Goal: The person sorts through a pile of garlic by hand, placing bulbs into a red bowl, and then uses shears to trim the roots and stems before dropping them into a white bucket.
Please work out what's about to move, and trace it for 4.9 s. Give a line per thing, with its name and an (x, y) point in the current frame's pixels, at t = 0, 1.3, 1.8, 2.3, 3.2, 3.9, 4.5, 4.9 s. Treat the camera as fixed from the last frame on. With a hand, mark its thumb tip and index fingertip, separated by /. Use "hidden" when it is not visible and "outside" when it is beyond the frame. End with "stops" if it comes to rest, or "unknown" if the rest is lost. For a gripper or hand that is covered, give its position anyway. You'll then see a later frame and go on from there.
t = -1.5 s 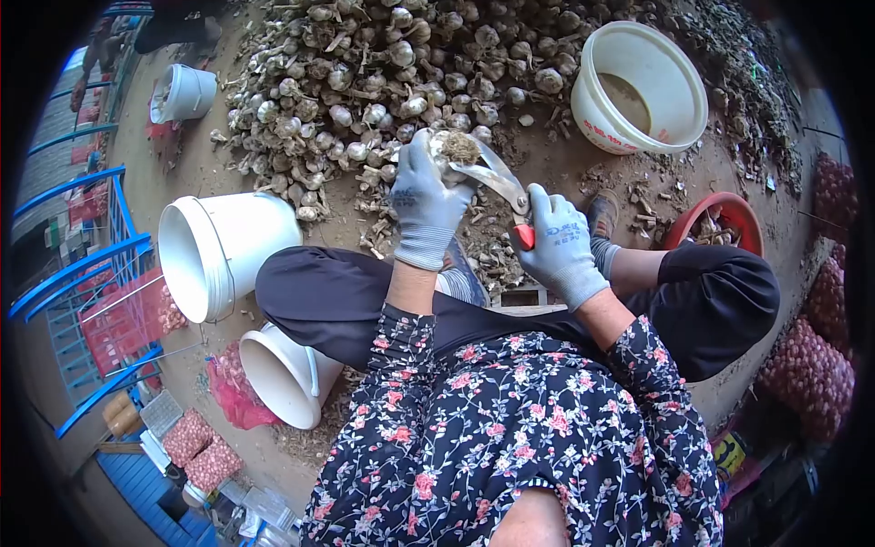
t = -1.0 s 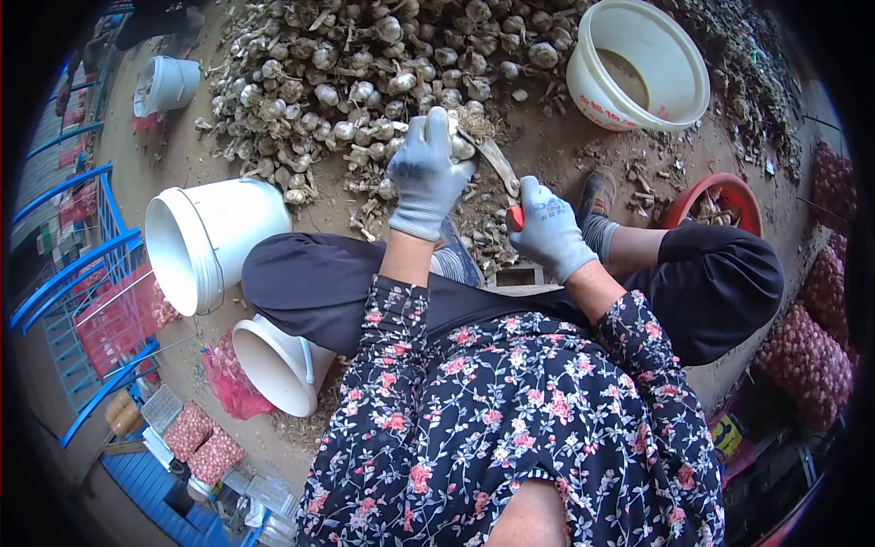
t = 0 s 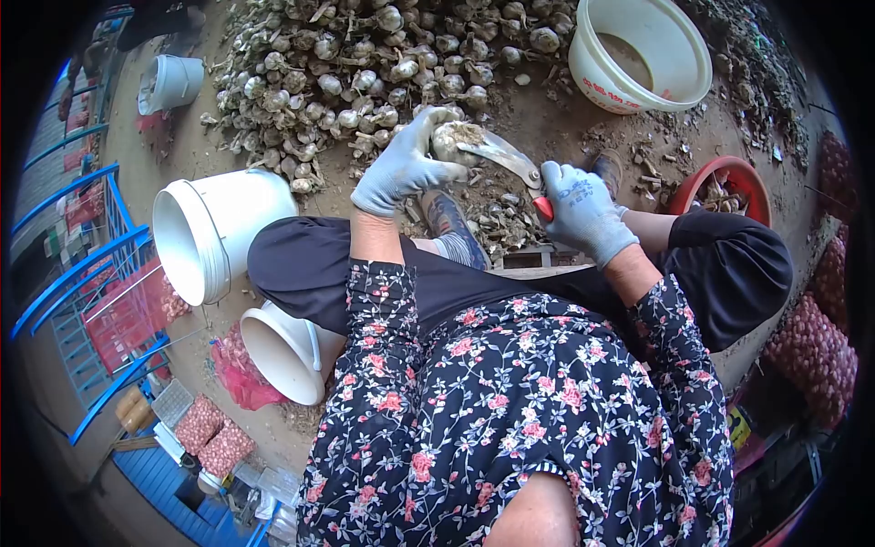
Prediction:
red-handled shears: (533, 179) (521, 188) (532, 182) (522, 180) (564, 175) (537, 163) (547, 178) (527, 172)
garlic bulb: (454, 141) (463, 139) (457, 134) (450, 114) hidden hidden hidden hidden
left hand: (463, 176)/(460, 119) (482, 160)/(460, 110) (474, 164)/(461, 113) (454, 140)/(450, 95) (489, 99)/(477, 87) (494, 141)/(494, 103) (498, 134)/(484, 103) (449, 113)/(481, 94)
right hand: (546, 207)/(553, 179) (528, 217)/(538, 199) (536, 208)/(549, 185) (513, 215)/(525, 180) (543, 189)/(544, 197) (538, 191)/(552, 163) (537, 203)/(552, 199) (515, 201)/(517, 202)

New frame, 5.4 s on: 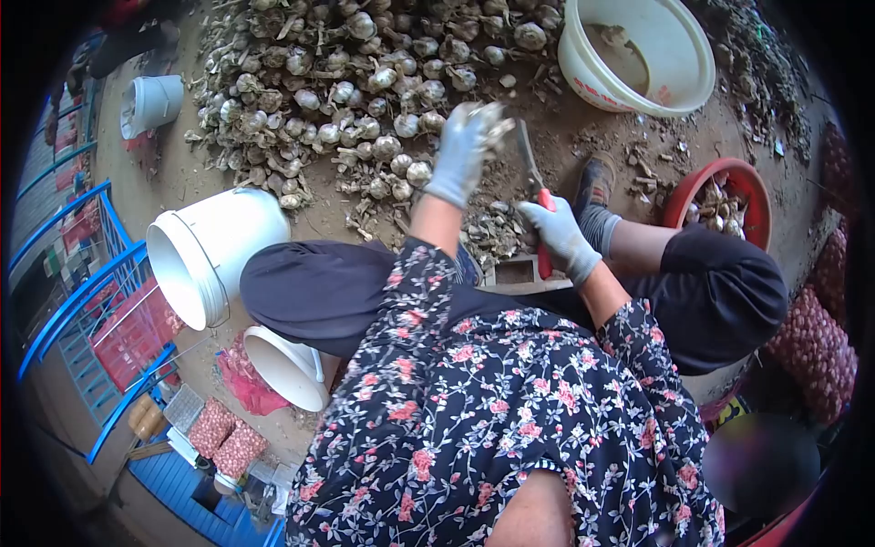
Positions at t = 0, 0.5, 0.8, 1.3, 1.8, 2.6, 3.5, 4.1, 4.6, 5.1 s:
red-handled shears: (536, 181) (537, 186) (511, 171) (537, 180) (526, 189) (542, 182) (556, 181) (534, 174) (536, 182) (526, 197)
garlic bulb: hidden (374, 86) (412, 89) (442, 125) (460, 141) (470, 153) hidden hidden hidden hidden
garlic bulb: hidden hidden hidden hidden hidden hidden hidden (478, 107) (482, 131) (466, 131)
left hand: (495, 103)/(494, 111) (392, 79)/(372, 90) (430, 93)/(398, 77) (450, 141)/(437, 103) (476, 175)/(462, 114) (489, 171)/(474, 135) (502, 79)/(489, 61) (483, 126)/(483, 93) (502, 149)/(494, 116) (471, 132)/(465, 109)
right hand: (518, 202)/(526, 215) (518, 210)/(529, 217) (506, 195)/(518, 181) (525, 202)/(540, 196) (528, 221)/(542, 187) (539, 209)/(555, 198) (538, 199)/(551, 207) (528, 197)/(547, 176) (528, 214)/(546, 202) (512, 228)/(528, 201)

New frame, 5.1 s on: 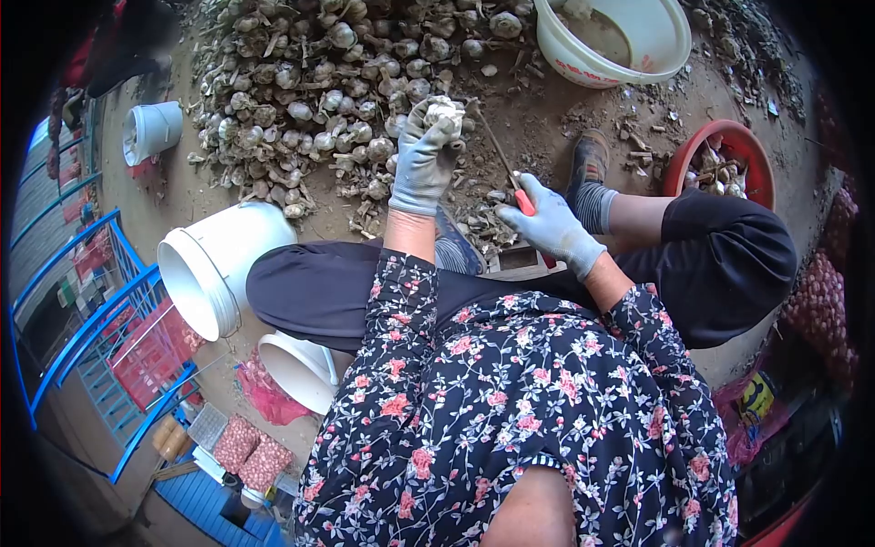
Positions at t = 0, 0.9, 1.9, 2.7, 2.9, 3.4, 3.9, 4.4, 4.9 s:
red-handled shears: (513, 178) (535, 164) (510, 140) (514, 179) (514, 186) (510, 198) (513, 199) (535, 167) (494, 180)
garlic bulb: hidden (380, 148) (446, 146) (420, 153) (429, 163) (441, 160) (447, 164) hidden hidden
left hand: (447, 119)/(440, 98) (394, 144)/(359, 152) (461, 166)/(435, 122) (448, 173)/(419, 126) (451, 193)/(425, 132) (470, 183)/(428, 137) (475, 187)/(453, 147) (408, 101)/(390, 101) (439, 128)/(420, 122)
right hand: (500, 210)/(516, 182) (517, 188)/(530, 197) (488, 165)/(504, 157) (512, 204)/(524, 169) (520, 210)/(527, 171) (517, 226)/(527, 201) (516, 222)/(528, 201) (522, 189)/(535, 195) (491, 203)/(504, 182)

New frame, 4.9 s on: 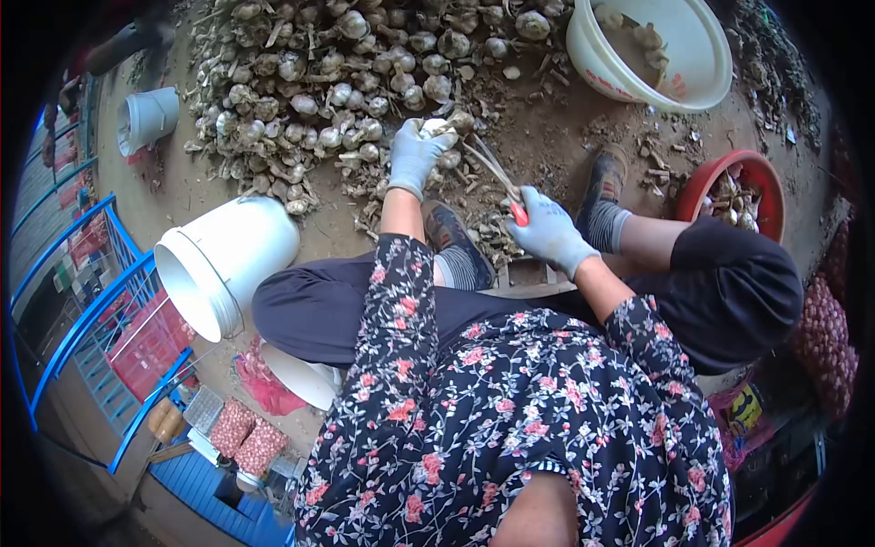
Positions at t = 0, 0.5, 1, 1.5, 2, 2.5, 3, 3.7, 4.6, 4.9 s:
red-handled shears: (513, 194) (541, 198) (537, 202) (541, 204) (540, 207) (540, 208) (565, 184) (535, 190) (511, 204) (524, 192)
garlic bulb: (436, 133) (460, 148) (473, 158) (472, 166) (480, 167) (479, 172) (602, 69) hidden hidden hidden
garlic bulb: hidden hidden hidden hidden hidden hidden hidden hidden (444, 182) (439, 164)
left hand: (458, 135)/(437, 126) (477, 163)/(459, 124) (486, 187)/(470, 136) (485, 195)/(471, 135) (494, 195)/(487, 149) (495, 200)/(487, 146) (632, 106)/(604, 51) (424, 158)/(399, 160) (446, 196)/(437, 125) (440, 162)/(439, 136)
right hand: (509, 219)/(522, 196) (529, 227)/(547, 217) (532, 233)/(549, 208) (545, 236)/(558, 203) (549, 242)/(561, 214) (552, 233)/(560, 209) (554, 207)/(566, 212) (525, 216)/(542, 211) (508, 239)/(520, 212) (515, 228)/(532, 223)

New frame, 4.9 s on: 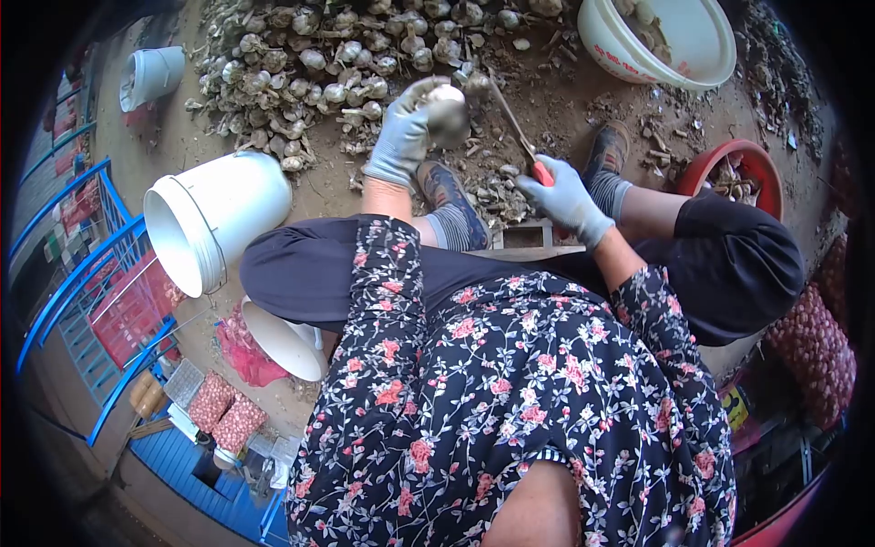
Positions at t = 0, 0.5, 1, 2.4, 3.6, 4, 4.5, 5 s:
red-handled shears: (528, 149) (528, 155) (530, 156) (508, 149) (532, 162) (537, 166) (536, 172) (542, 164)
garlic bulb: (446, 111) (452, 109) (479, 116) hidden hidden hidden hidden hidden
garlic bulb: hidden hidden hidden (462, 116) (471, 114) (470, 123) (475, 128) (498, 115)
left hand: (447, 107)/(448, 84) (435, 94)/(462, 92) (497, 135)/(492, 108) (471, 136)/(453, 110) (483, 143)/(473, 93) (486, 143)/(482, 106) (487, 154)/(486, 105) (518, 136)/(507, 99)
right hand: (517, 183)/(534, 182) (538, 186)/(547, 159) (534, 186)/(548, 173) (505, 180)/(521, 160) (541, 193)/(553, 166) (540, 197)/(555, 179) (544, 203)/(556, 179) (543, 194)/(558, 180)

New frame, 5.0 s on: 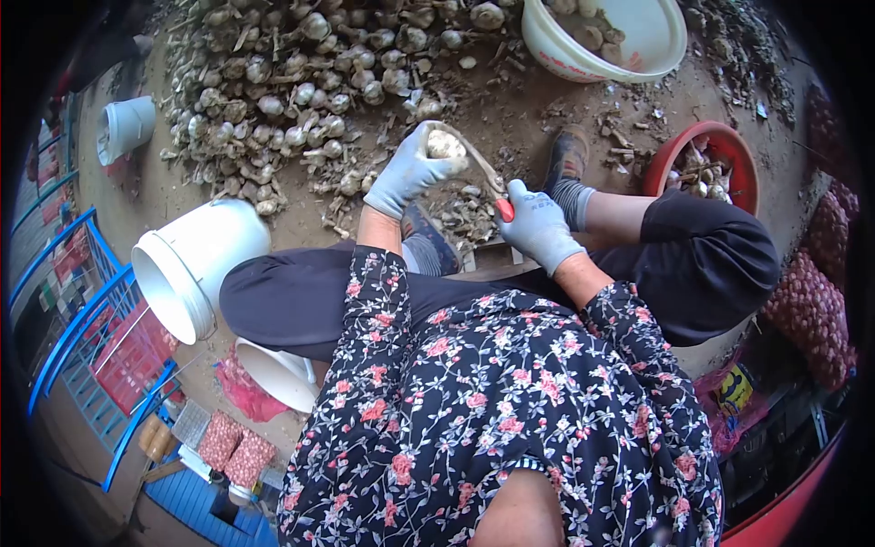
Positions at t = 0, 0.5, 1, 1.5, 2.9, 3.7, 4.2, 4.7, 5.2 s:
red-handled shears: (496, 185) (543, 151) (481, 202) (469, 170) (523, 166) (486, 165) (500, 146) (487, 145) (490, 181)
garlic bulb: hidden (403, 148) (406, 136) (427, 134) hidden hidden hidden hidden hidden
garlic bulb: (428, 108) (428, 108) (428, 108) (428, 108) (428, 108) (436, 133) (456, 158) (465, 173) (419, 152)
left hand: (465, 164)/(453, 126) (484, 139)/(464, 128) (420, 134)/(412, 128) (440, 136)/(425, 122) (426, 125)/(418, 136) (452, 150)/(426, 122) (432, 137)/(449, 136) (459, 191)/(465, 140) (445, 174)/(414, 131)
right hand: (501, 214)/(515, 198) (516, 175)/(522, 183) (479, 231)/(495, 232) (458, 196)/(463, 211) (504, 189)/(513, 195) (485, 190)/(502, 183) (470, 178)/(490, 155) (478, 149)/(462, 157) (500, 214)/(507, 177)

